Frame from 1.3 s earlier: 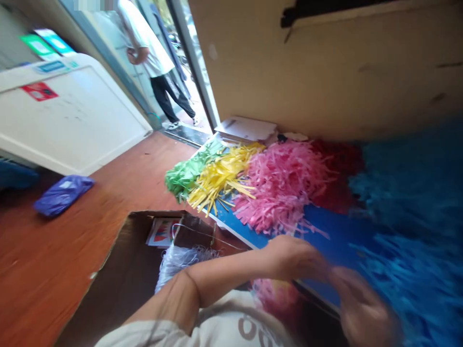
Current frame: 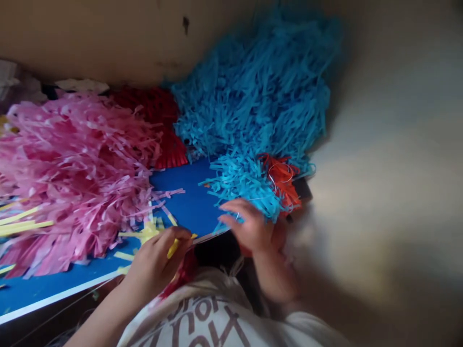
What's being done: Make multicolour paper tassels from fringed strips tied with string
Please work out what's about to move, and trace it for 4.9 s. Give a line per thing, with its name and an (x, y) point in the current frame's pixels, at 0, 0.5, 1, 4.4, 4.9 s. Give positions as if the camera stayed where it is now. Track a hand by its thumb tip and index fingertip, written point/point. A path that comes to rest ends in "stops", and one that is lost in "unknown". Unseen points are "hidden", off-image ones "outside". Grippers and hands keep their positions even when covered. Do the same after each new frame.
yellow paper tassel: (158, 239) (170, 268) (172, 273) (159, 278) (159, 278)
long white string: (237, 214) (244, 205) (212, 223) hidden hidden
left hand: (188, 238)/(188, 239) (186, 249)/(182, 250) (164, 245)/(166, 237) outside unknown
right hand: (226, 211)/(224, 207) (291, 180)/(286, 179) (205, 231)/(204, 233) unknown

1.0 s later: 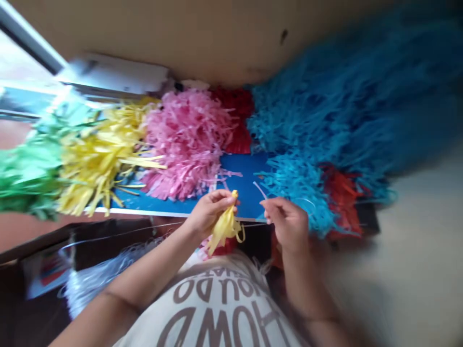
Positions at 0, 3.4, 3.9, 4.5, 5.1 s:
yellow paper tassel: (226, 226) (211, 227) stops
light green fringed paper strip: hidden (29, 140) outside (192, 66) (226, 133)
long white string: (266, 200) hidden hidden hidden (311, 205)
left hand: (238, 197)/(231, 196) (17, 144)/(9, 138) outside (195, 71)/(210, 64) (192, 137)/(212, 121)

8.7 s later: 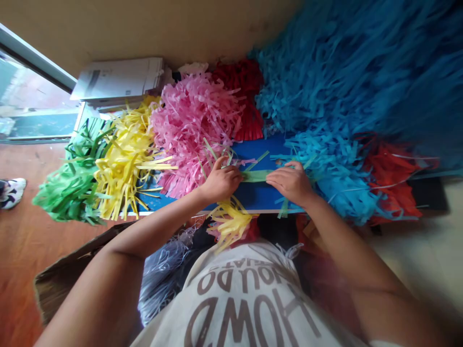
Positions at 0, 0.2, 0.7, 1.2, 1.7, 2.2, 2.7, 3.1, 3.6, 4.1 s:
left hand: (240, 179)/(241, 181) (238, 181)/(241, 182) (234, 180)/(240, 182) (235, 172)/(246, 169) (242, 188)/(247, 189) (238, 181)/(233, 185) (239, 179)/(231, 184) (241, 184)/(241, 184) (241, 182)/(240, 183) (240, 182)/(236, 183)
right hand: (268, 179)/(267, 182) (265, 180)/(263, 180) (267, 183)/(264, 185) (270, 181)/(267, 184) (263, 187)/(261, 189) (265, 181)/(270, 188) (264, 178)/(272, 183) (258, 185)/(259, 189) (260, 180)/(262, 186) (272, 178)/(275, 183)

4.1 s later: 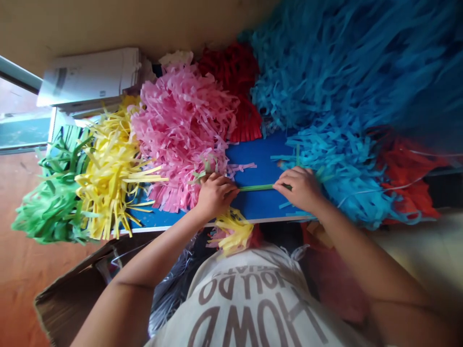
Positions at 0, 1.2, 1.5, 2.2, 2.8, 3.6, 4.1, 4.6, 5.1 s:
light green fringed paper strip: (255, 188) (254, 188) (255, 190) (257, 189) (267, 249) (242, 255) (218, 247) (224, 233) (243, 233)
left hand: (239, 190)/(236, 190) (244, 190)/(245, 191) (238, 192)/(238, 194) (247, 193)/(248, 194) (242, 232)/(256, 229) (255, 234)/(257, 230) (223, 203)/(224, 206) (241, 218)/(240, 215) (253, 232)/(259, 228)
right hand: (274, 184)/(277, 189) (265, 187)/(263, 191) (273, 187)/(273, 191) (267, 186)/(264, 189) (258, 224)/(252, 227) (256, 232)/(261, 227) (267, 133)/(263, 132) (254, 207)/(251, 202) (266, 223)/(270, 220)

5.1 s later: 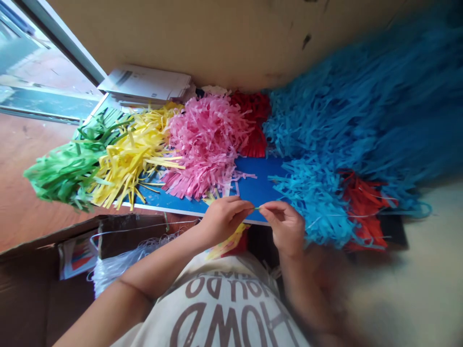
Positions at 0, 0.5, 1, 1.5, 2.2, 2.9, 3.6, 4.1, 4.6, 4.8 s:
light green fringed paper strip: (242, 213) (242, 214) (249, 212) hidden hidden (269, 224) (252, 238) (259, 229) (221, 225) (222, 221)
long white string: (333, 216) (333, 216) (333, 216) (333, 216) (333, 216) (328, 212) (292, 224) (270, 218) (362, 267) (361, 201)
left hand: (252, 210)/(254, 211) (252, 216)/(252, 210) (260, 213)/(261, 213) (279, 220)/(285, 222) (290, 222)/(289, 223) (281, 227)/(281, 227) (271, 218)/(263, 215) (269, 228)/(266, 224) (249, 239)/(247, 247) (250, 239)/(247, 246)
right hand: (260, 208)/(263, 208) (260, 211)/(259, 211) (266, 215)/(266, 209) (289, 221)/(288, 216) (293, 226)/(294, 221) (401, 195)/(398, 198) (279, 227)/(276, 232) (297, 224)/(292, 229) outside outside/(439, 126)

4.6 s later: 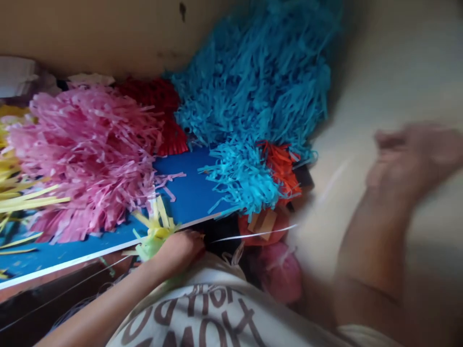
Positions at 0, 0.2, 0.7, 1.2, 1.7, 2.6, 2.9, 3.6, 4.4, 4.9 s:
light green fringed paper strip: (153, 251) (154, 245) (152, 241) (151, 242) (150, 245) (144, 248) (144, 249) (152, 275) stops
orange fringed paper strip: hidden hidden hidden (282, 169) (280, 167) (302, 169) (323, 149) (170, 161) (191, 181) (101, 196)
long white string: (268, 232) (258, 173) (242, 174) stops
left hand: (195, 247)/(196, 255) (197, 245)/(197, 253) (207, 241)/(211, 239) (207, 243)/(211, 242) (206, 247)/(210, 244) (203, 249)/(207, 247) (202, 244)/(209, 242) (116, 156)/(154, 164) (162, 176)/(176, 183) (16, 216)/(26, 202)
right hand: (403, 114)/(380, 125) (312, 87)/(294, 95) (292, 171)/(293, 170) (292, 171)/(291, 172) (286, 179)/(285, 179) (318, 149)/(318, 153) (359, 116)/(361, 113) (156, 133)/(167, 134) (179, 155)/(191, 156) (102, 242)/(78, 226)

